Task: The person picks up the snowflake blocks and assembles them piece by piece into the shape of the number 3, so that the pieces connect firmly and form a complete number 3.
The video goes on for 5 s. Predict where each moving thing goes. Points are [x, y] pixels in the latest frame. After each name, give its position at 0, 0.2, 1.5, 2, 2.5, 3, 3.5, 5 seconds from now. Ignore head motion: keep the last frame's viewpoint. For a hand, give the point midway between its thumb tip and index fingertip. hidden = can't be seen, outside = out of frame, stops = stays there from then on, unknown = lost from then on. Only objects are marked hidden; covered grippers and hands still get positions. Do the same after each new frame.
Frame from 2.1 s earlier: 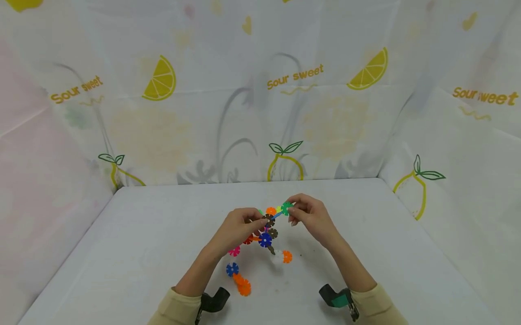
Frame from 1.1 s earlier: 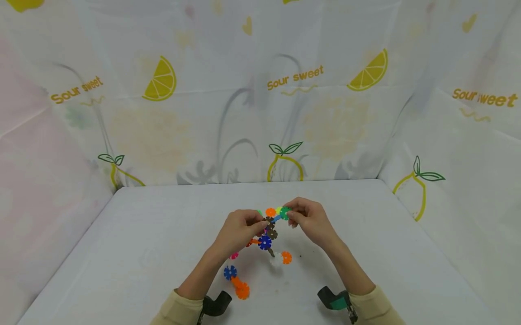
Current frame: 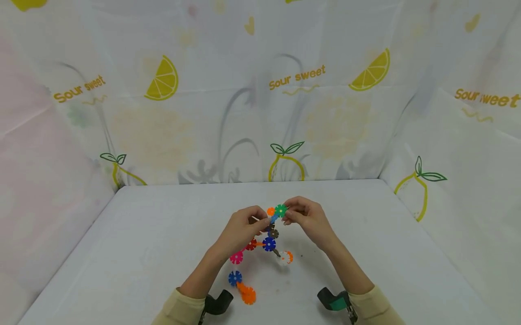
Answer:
multicolored snowflake block assembly: [269, 244] [268, 244] [261, 232] [261, 232] [259, 237] [262, 241] [264, 244] [262, 249]
green snowflake block: [281, 210] [279, 210] [262, 196] [262, 198] [262, 202] [268, 205] [271, 209] [271, 212]
orange snowflake block: [288, 257] [288, 257] [285, 258] [286, 258] [289, 256] [282, 217] [282, 213] [281, 211]
left hand: [265, 223] [264, 222] [250, 210] [250, 209] [253, 207] [259, 211] [264, 213] [264, 215]
right hand: [280, 210] [280, 210] [278, 258] [279, 260] [284, 254] [279, 218] [280, 214] [279, 213]

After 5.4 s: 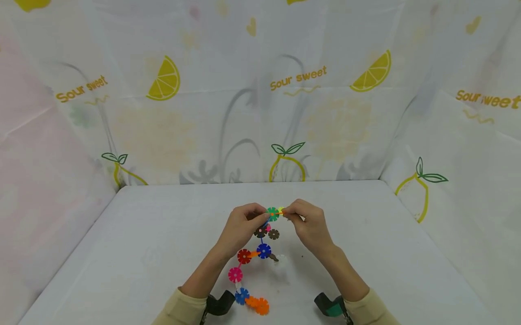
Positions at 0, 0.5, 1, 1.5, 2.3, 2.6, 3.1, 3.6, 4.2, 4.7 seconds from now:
multicolored snowflake block assembly: [264, 251] [263, 248] [260, 243] stops
green snowflake block: [272, 214] [271, 212] [264, 207] stops
orange snowflake block: [281, 213] [279, 212] [274, 205] stops
brown snowflake block: [274, 234] [274, 234] [274, 234] [274, 235] [275, 241] [275, 243] [278, 241] [275, 234] [277, 215] [282, 208]
left hand: [265, 217] [264, 213] [257, 208] stops
right hand: [279, 215] [277, 213] [275, 221] [269, 241] [275, 248] [275, 249] [272, 245] [272, 234] [275, 216] [279, 207]

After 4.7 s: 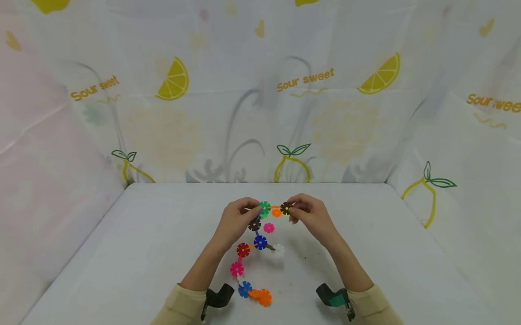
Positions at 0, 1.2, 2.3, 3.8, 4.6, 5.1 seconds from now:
green snowflake block: [265, 209] [264, 211] [264, 212] [264, 213] [256, 213] [251, 211]
orange snowflake block: [275, 207] [274, 210] [274, 210] [273, 212] [262, 208] [257, 202]
brown snowflake block: [286, 209] [284, 210] [283, 210] [281, 211] [271, 203] [264, 197]
left hand: [257, 208] [258, 212] [259, 213] [258, 212] [253, 208] [246, 205]
right hand: [283, 208] [280, 210] [280, 210] [278, 211] [272, 210] [269, 223]

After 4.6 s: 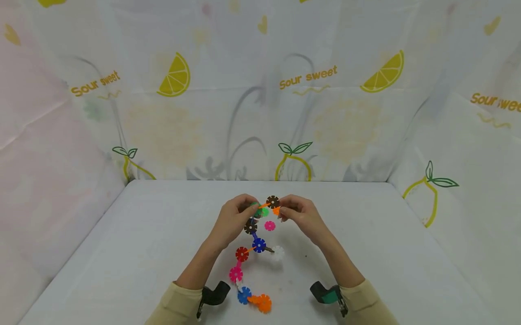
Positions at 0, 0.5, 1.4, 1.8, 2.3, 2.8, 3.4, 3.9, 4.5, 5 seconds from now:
multicolored snowflake block assembly: [259, 245] [258, 241] [253, 242] [252, 241] [251, 243] [248, 243] [247, 244] [247, 245] [250, 248] [251, 251]
green snowflake block: [257, 211] [253, 208] [249, 211] [247, 211] hidden hidden hidden hidden [245, 216] [244, 218]
orange snowflake block: [264, 206] [258, 200] [257, 205] [252, 203] [257, 206] hidden hidden hidden [252, 212] [252, 213]
brown snowflake block: [273, 201] [266, 195] [265, 201] [261, 199] [262, 201] [258, 202] [260, 203] stops
pink snowflake block: [270, 226] [270, 226] [269, 227] [269, 232] [272, 236] [272, 233] [272, 216] [272, 210] stops
left hand: [255, 206] [247, 203] [249, 203] [245, 201] [251, 202] stops
right hand: [274, 208] [270, 221] [265, 232] [263, 236] [267, 238] [267, 235] [268, 219] [269, 214] stops

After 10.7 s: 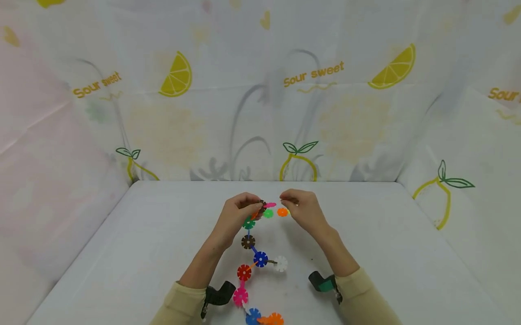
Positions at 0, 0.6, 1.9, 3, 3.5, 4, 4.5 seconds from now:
yellow snowflake block: hidden [291, 210] [292, 210] [281, 204] [281, 203] [279, 206] [277, 207]
right hand: [276, 201] [286, 208] [290, 209] [278, 203] [277, 202] [275, 204] [272, 205]

